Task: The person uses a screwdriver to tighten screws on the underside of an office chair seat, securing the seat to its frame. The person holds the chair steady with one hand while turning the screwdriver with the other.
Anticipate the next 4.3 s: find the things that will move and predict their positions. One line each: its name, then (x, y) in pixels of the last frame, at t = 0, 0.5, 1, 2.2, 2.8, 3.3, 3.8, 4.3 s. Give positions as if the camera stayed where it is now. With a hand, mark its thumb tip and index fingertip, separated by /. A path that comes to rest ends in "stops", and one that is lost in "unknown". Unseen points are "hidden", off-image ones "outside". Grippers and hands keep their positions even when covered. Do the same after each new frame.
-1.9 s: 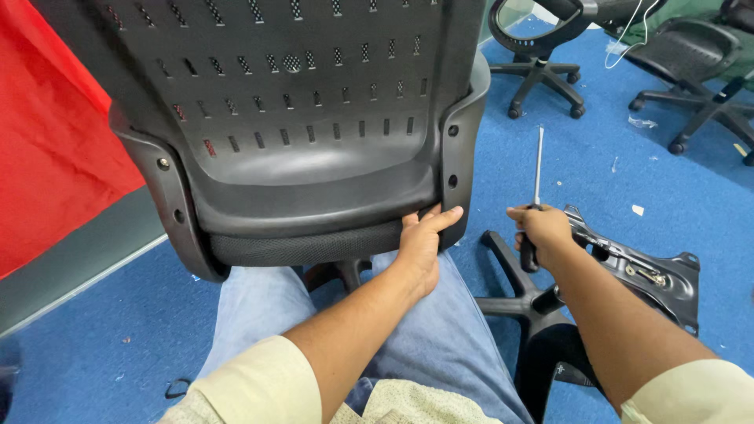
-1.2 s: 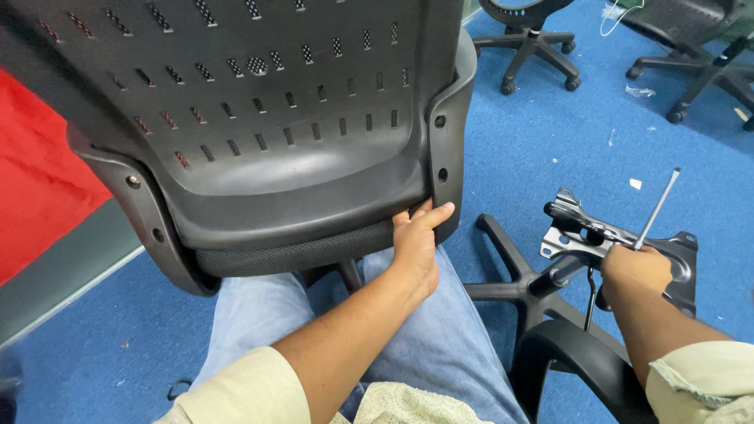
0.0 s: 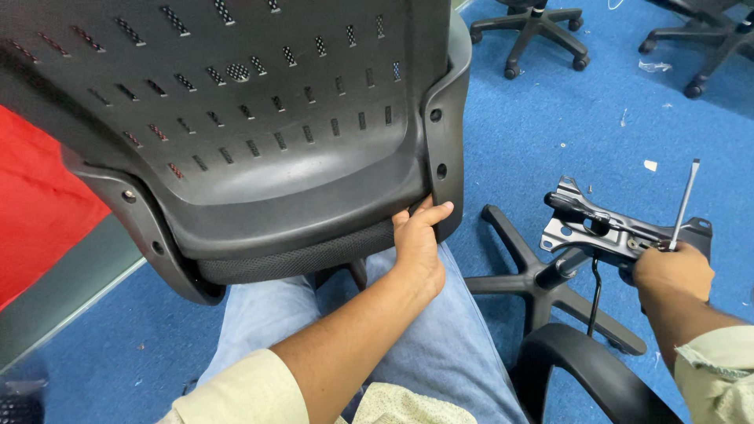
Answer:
black-handled screwdriver: (673, 245) (670, 251) (580, 178) (500, 152) (499, 134) (492, 156) (492, 173) (492, 173)
left hand: (449, 204)/(424, 194) (447, 204)/(422, 192) (443, 195)/(442, 190) (407, 165)/(432, 192) (423, 179)/(433, 199) (426, 184)/(436, 202) (426, 185)/(438, 203) (450, 222)/(446, 231)
right hand: (658, 256)/(659, 249) (654, 249)/(663, 261) (553, 173)/(555, 176) (473, 148)/(475, 155) (480, 139)/(472, 140) (481, 136)/(474, 150) (498, 125)/(458, 154) (481, 119)/(452, 154)

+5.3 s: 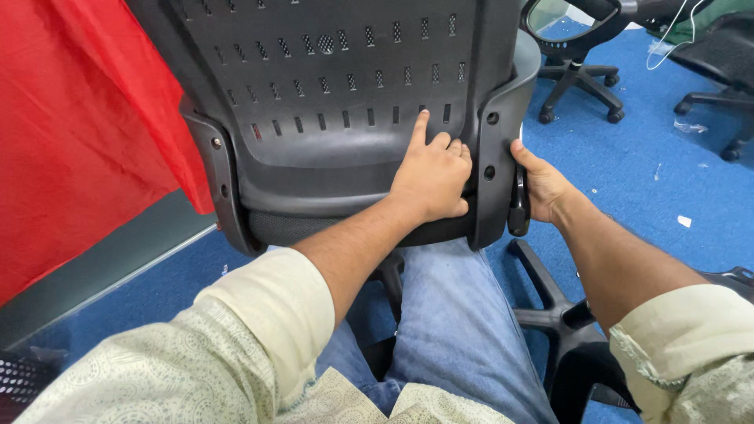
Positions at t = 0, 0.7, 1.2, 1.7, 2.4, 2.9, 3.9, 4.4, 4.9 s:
black-handled screwdriver: (520, 181) (523, 183) (519, 188) (552, 205) (540, 204) (552, 177) (541, 137) (536, 138) (533, 135)
left hand: (456, 203)/(458, 151) (478, 193)/(468, 205) (490, 198)/(470, 204) (489, 198)/(468, 205) (488, 196)/(464, 210) (454, 167)/(480, 198) (459, 162)/(479, 195) (466, 162)/(489, 194) (493, 168)/(480, 197)
right hand: (516, 138)/(486, 159) (517, 143)/(493, 160) (513, 146)/(489, 161) (531, 198)/(522, 190) (516, 185)/(509, 186) (527, 168)/(525, 157) (513, 135)/(525, 145) (506, 136)/(525, 146) (502, 135)/(521, 143)

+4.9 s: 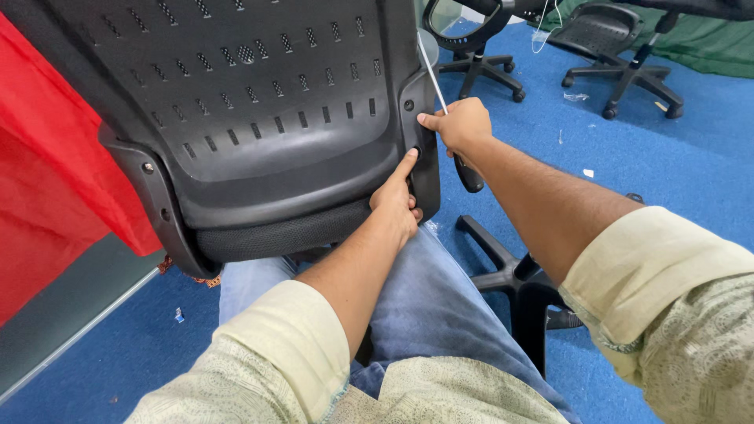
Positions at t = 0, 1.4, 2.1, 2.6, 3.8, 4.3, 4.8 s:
black-handled screwdriver: (447, 114) (439, 100) (432, 106) (436, 110) (465, 200) (461, 203) (464, 191)
right hand: (420, 119)/(438, 124) (414, 109)/(416, 106) (414, 117)/(416, 114) (411, 113)/(423, 117) (468, 182)/(439, 187) (482, 208)/(461, 207) (481, 209)/(463, 197)

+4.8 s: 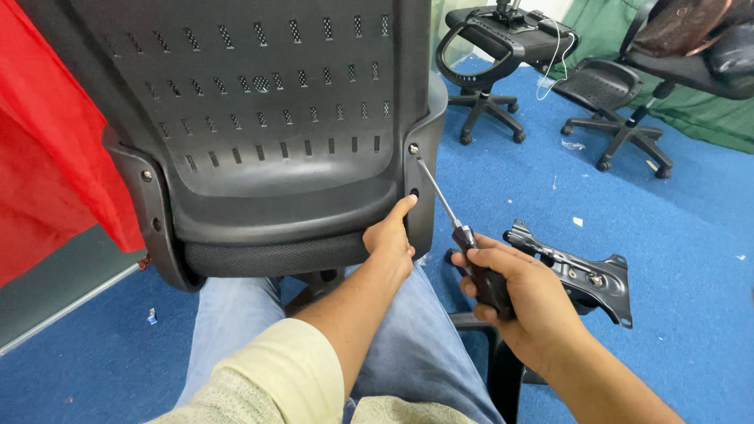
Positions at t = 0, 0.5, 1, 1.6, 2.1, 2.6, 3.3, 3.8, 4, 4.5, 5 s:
black-handled screwdriver: (461, 232) (459, 221) (454, 219) (454, 217) (461, 220) (461, 206) (465, 183) (464, 184) (467, 200) (446, 219) (447, 206)
right hand: (476, 252)/(458, 237) (482, 238)/(466, 238) (473, 237)/(463, 243) (477, 231)/(468, 250) (476, 242)/(477, 263) (483, 258)/(501, 230) (477, 206)/(487, 181) (478, 208)/(497, 176) (483, 216)/(492, 204) (466, 234)/(445, 243) (466, 208)/(444, 222)

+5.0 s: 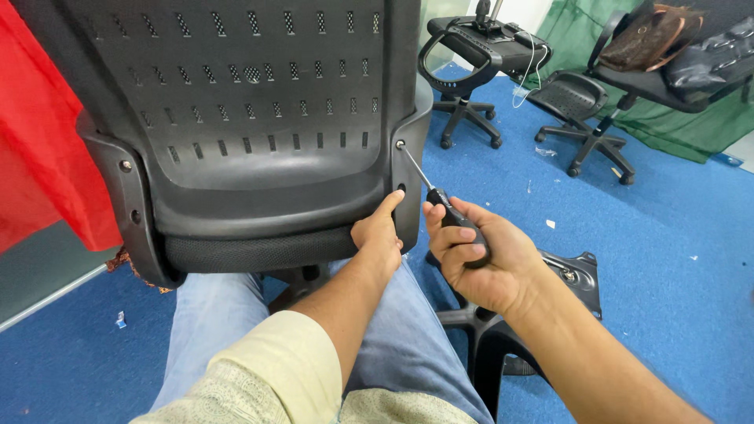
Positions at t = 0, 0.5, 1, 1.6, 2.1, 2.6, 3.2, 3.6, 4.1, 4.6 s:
black-handled screwdriver: (435, 194) (433, 190) (433, 199) (427, 205) (422, 205) (429, 198) (432, 192) (422, 198) stops
right hand: (453, 197)/(432, 210) (444, 190)/(429, 204) (446, 202)/(431, 217) (435, 208)/(426, 227) (434, 205)/(419, 224) (444, 195)/(425, 211) (445, 189)/(427, 203) (432, 191)/(420, 210) (429, 195)/(420, 216) (424, 194)/(417, 217)

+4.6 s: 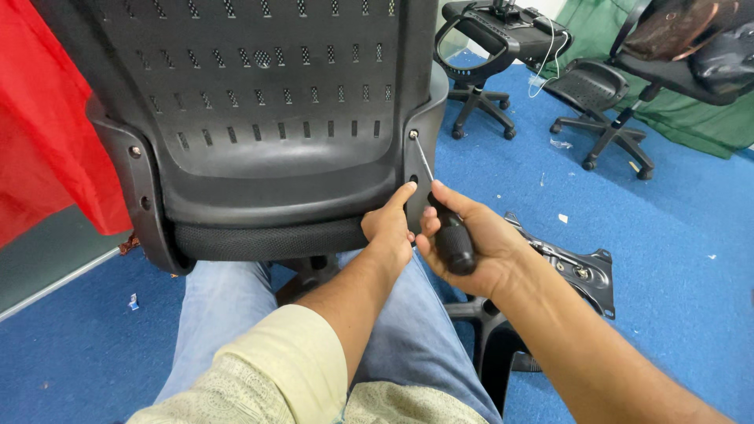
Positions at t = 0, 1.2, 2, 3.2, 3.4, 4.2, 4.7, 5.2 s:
right hand: (440, 185)/(431, 209) (447, 202)/(429, 223) (445, 195)/(443, 222) (450, 176)/(439, 198) (442, 188)/(425, 212) (452, 180)/(428, 196) (446, 189)/(423, 214) (430, 193)/(430, 216)

